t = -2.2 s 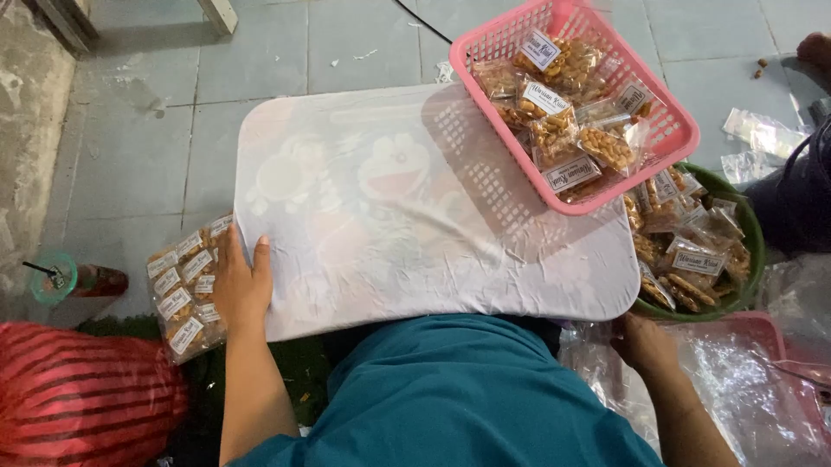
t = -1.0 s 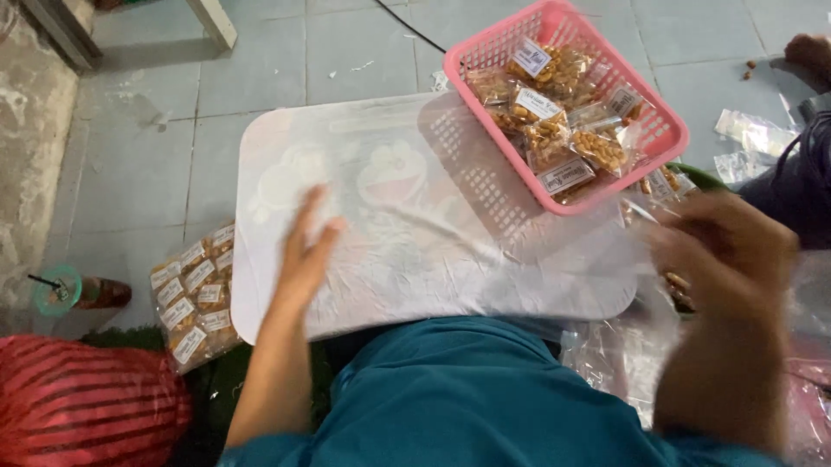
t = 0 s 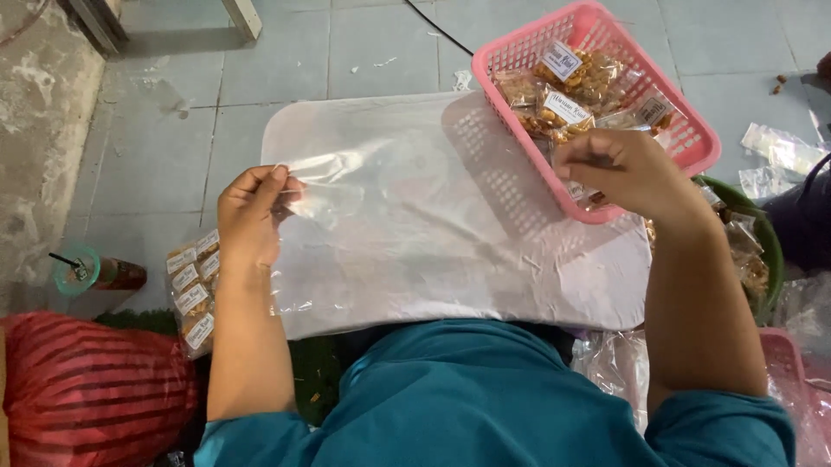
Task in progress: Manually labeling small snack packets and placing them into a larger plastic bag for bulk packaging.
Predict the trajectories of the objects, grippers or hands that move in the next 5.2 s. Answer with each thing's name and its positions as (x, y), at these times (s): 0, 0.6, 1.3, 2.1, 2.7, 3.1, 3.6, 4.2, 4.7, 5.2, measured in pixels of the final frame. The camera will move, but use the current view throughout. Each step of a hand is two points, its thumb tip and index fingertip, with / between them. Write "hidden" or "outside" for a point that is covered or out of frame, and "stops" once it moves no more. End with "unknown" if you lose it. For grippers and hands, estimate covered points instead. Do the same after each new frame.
large clear plastic bag: (422, 227) (421, 143) (382, 192) (379, 194) stops
small labeled snack packet: (628, 155) (628, 155) (628, 155) (628, 155) (628, 155) (625, 143) (613, 146) (461, 180) (447, 185) (454, 188)
left hand: (279, 174)/(283, 170) (221, 148)/(212, 153) (295, 148)/(303, 127) (463, 222)/(454, 186) (463, 231)/(450, 189) (462, 236)/(449, 186) (469, 237)/(457, 195) (426, 186)/(451, 173) (451, 194)/(443, 164) (453, 198)/(442, 173)
right hand: (567, 173)/(559, 163) (634, 126)/(646, 135) (452, 273)/(445, 273) (469, 253)/(465, 226) (485, 250)/(479, 235) (627, 163)/(628, 151) (573, 165)/(586, 101) (477, 184)/(475, 191) (463, 195)/(475, 169) (460, 199)/(471, 186)

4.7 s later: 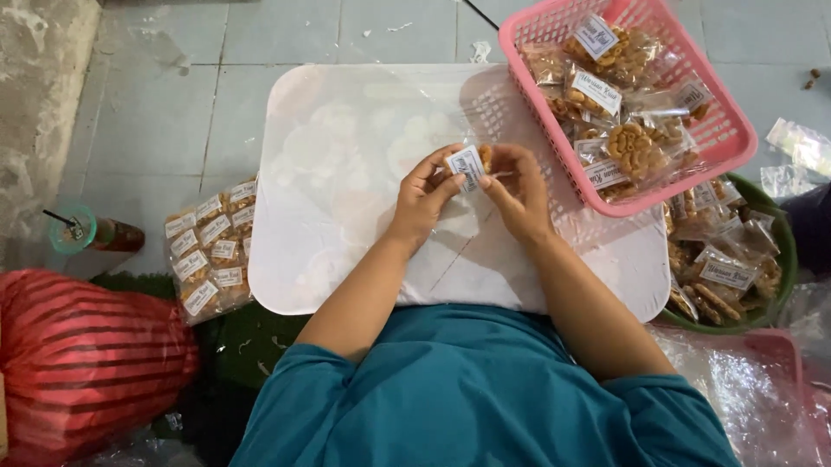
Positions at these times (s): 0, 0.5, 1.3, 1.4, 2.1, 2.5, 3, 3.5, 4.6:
small labeled snack packet: (469, 167) (472, 171) (473, 178) (474, 177) (476, 177) (480, 178) (474, 179) (475, 166) (484, 199)
left hand: (464, 178)/(457, 146) (465, 183)/(456, 156) (474, 188)/(469, 168) (468, 183)/(468, 174) (470, 187)/(462, 165) (481, 192)/(470, 168) (475, 188)/(469, 174) (477, 182)/(466, 159) (460, 199)/(469, 174)
right hand: (477, 180)/(490, 153) (472, 184)/(483, 171) (476, 187)/(479, 170) (477, 190)/(480, 178) (480, 192)/(483, 171) (481, 186)/(489, 191) (489, 182)/(494, 146) (490, 182)/(493, 174) (504, 215)/(498, 198)

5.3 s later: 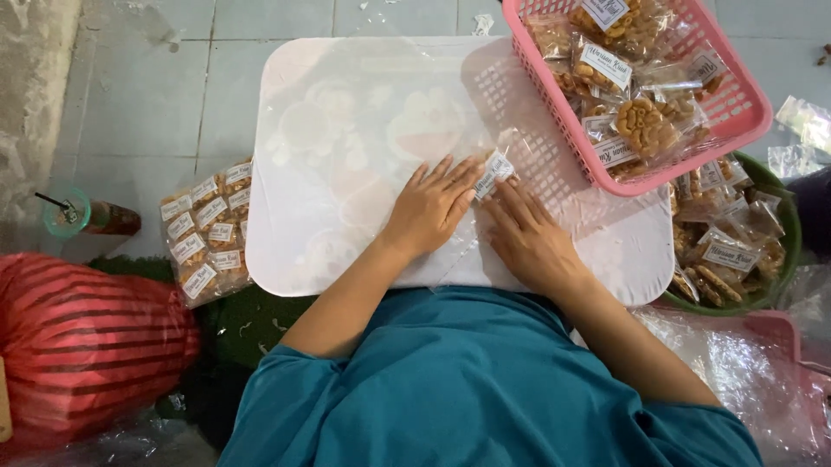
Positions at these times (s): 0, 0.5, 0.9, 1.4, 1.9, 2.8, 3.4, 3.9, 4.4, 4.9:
small labeled snack packet: (491, 174) (486, 164) (481, 164) (427, 135) (382, 87) (357, 61) stops
left hand: (472, 195)/(484, 167) (483, 203)/(481, 204) (497, 270)/(499, 231) (509, 283)/(504, 252) (515, 294)/(503, 270) (402, 121)/(405, 88) (407, 115)/(381, 78) (478, 199)/(469, 142) (479, 201)/(469, 143) (491, 191)/(485, 143)
right hand: (492, 231)/(486, 200) (482, 221)/(479, 199) (500, 201)/(487, 181) (461, 196)/(436, 159) (392, 161)/(390, 117) (368, 122)/(364, 86) (481, 233)/(460, 193) (593, 97)/(616, 53) (597, 95)/(620, 98) (568, 83)/(574, 51)

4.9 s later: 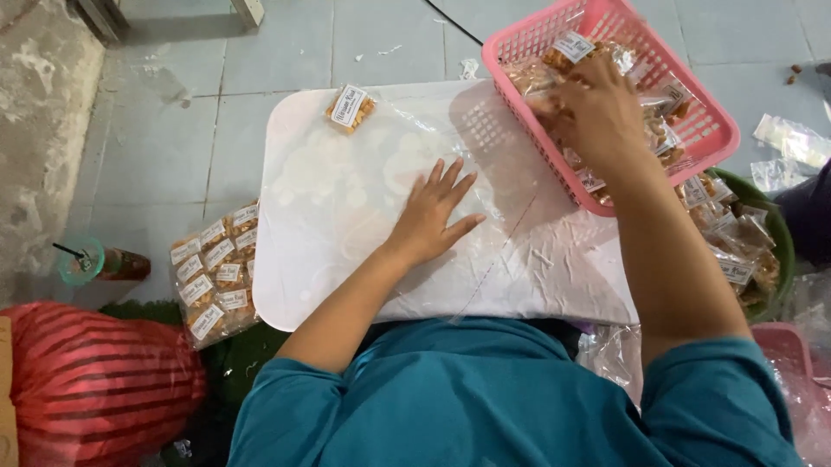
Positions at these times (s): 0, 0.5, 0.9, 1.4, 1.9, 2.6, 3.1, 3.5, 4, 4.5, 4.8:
small labeled snack packet: (556, 104) (481, 166) (471, 173) (473, 184) (466, 185) (469, 187) (467, 189) (465, 192) (461, 188) (471, 183) (503, 195)
left hand: (481, 220)/(473, 176) (475, 195)/(474, 167) (459, 193)/(452, 173) (464, 193)/(455, 168) (465, 195)/(448, 158) (462, 196)/(447, 171) (468, 201)/(455, 177) (464, 201)/(455, 180) (456, 199)/(444, 183) (472, 204)/(452, 170) (476, 256)/(455, 207)
right hand: (547, 119)/(550, 91) (488, 183)/(476, 185) (467, 198)/(497, 141) (471, 199)/(481, 181) (495, 188)/(504, 156) (474, 208)/(502, 149) (479, 196)/(501, 155) (481, 196)/(498, 160) (483, 194)/(494, 157) (484, 191)/(498, 161) (518, 201)/(538, 167)

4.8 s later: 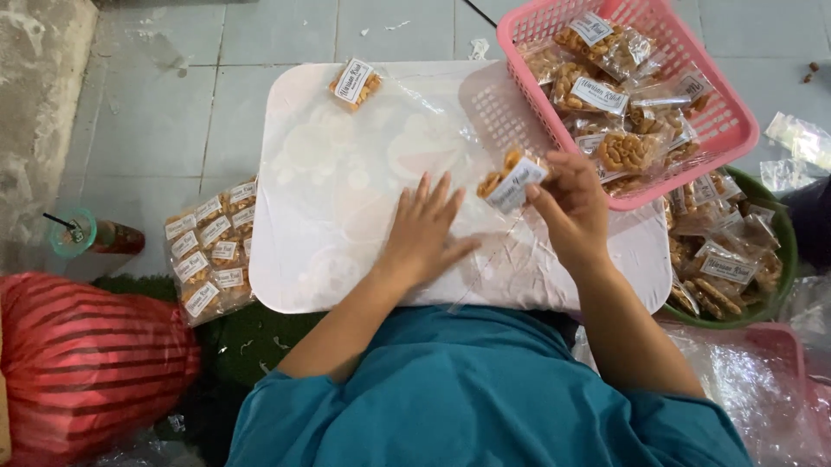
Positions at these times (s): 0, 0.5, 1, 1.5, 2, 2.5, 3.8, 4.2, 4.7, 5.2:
large clear plastic bag: (392, 179) (394, 179) (390, 181) (385, 180) (375, 184) (368, 187) (381, 187) (387, 188) (402, 187) (403, 184)
small labeled snack packet: (512, 182) (528, 230) (474, 226) (464, 220) (402, 181) (339, 151) (321, 108) (332, 105) stops
left hand: (481, 244)/(461, 193) (464, 234)/(467, 205) (459, 225)/(464, 193) (458, 225)/(466, 191) (465, 221)/(470, 183) (470, 218)/(476, 178) (357, 160)/(330, 127) (365, 147)/(329, 114) (389, 129)/(365, 88) (388, 129)/(363, 89)
right hand: (527, 188)/(549, 154) (545, 233)/(564, 205) (490, 227)/(506, 205) (485, 264)/(471, 240) (441, 235)/(433, 209) (375, 202)/(355, 170) (356, 162)/(336, 125) (399, 187)/(384, 143) (466, 241)/(456, 197) (632, 149)/(624, 130)

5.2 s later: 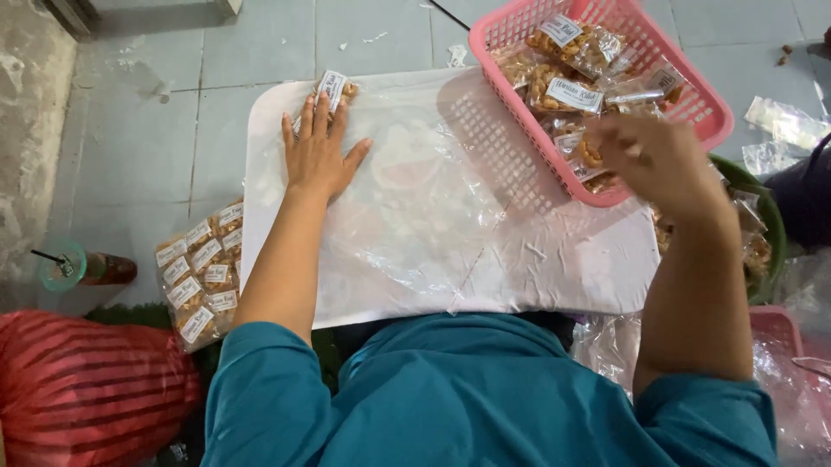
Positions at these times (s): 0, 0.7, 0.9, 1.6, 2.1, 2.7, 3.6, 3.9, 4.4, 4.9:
small labeled snack packet: (564, 38) (578, 49) (517, 98) (447, 177) (539, 102) (579, 57) (566, 58) stops
clear packet of golden snacks: hidden hidden hidden (590, 55) hidden hidden (614, 65) (636, 32) (523, 118) (449, 171)
left hand: (367, 141)/(340, 103) (387, 127)/(366, 88) (409, 133)/(415, 103) (455, 204)/(441, 187) (453, 207)/(442, 168) (454, 209)/(453, 177) (455, 207)/(457, 179) (455, 207)/(457, 180) (447, 201)/(449, 169) (455, 192)/(443, 167)
right hand: (604, 145)/(595, 127) (599, 71)/(598, 45) (562, 87)/(542, 78) (455, 180)/(453, 168) (551, 126)/(562, 116) (631, 53)/(609, 43) (625, 33)/(614, 33) (683, 15)/(676, 1) (560, 113)/(562, 91) (458, 183)/(475, 140)

